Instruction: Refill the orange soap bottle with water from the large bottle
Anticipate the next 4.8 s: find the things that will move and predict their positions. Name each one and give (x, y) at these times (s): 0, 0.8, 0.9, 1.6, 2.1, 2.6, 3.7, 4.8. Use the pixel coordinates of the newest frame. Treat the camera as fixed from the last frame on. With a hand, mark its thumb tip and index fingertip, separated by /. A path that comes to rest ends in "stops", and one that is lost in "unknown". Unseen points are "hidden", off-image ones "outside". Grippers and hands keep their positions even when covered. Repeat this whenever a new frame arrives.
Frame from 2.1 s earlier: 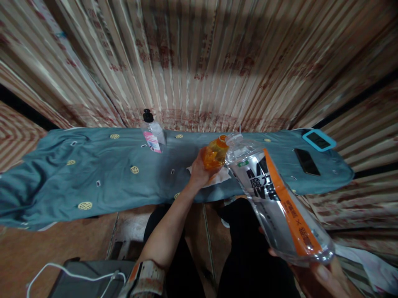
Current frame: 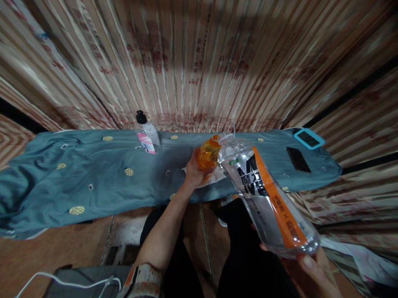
right hand: (298, 243)/(287, 216) (293, 243)/(281, 211) (294, 243)/(281, 211) (294, 240)/(282, 209) (292, 242)/(281, 210) (291, 244)/(279, 210) (294, 240)/(283, 221) (293, 241)/(280, 218)

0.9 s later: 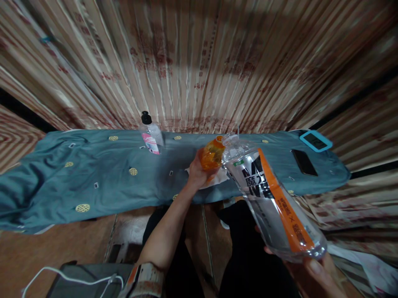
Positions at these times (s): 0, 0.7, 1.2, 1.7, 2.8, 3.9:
right hand: (300, 249)/(287, 214) (300, 245)/(288, 212) (298, 247)/(286, 214) (298, 249)/(285, 214) (301, 245)/(289, 225) (300, 246)/(286, 222)

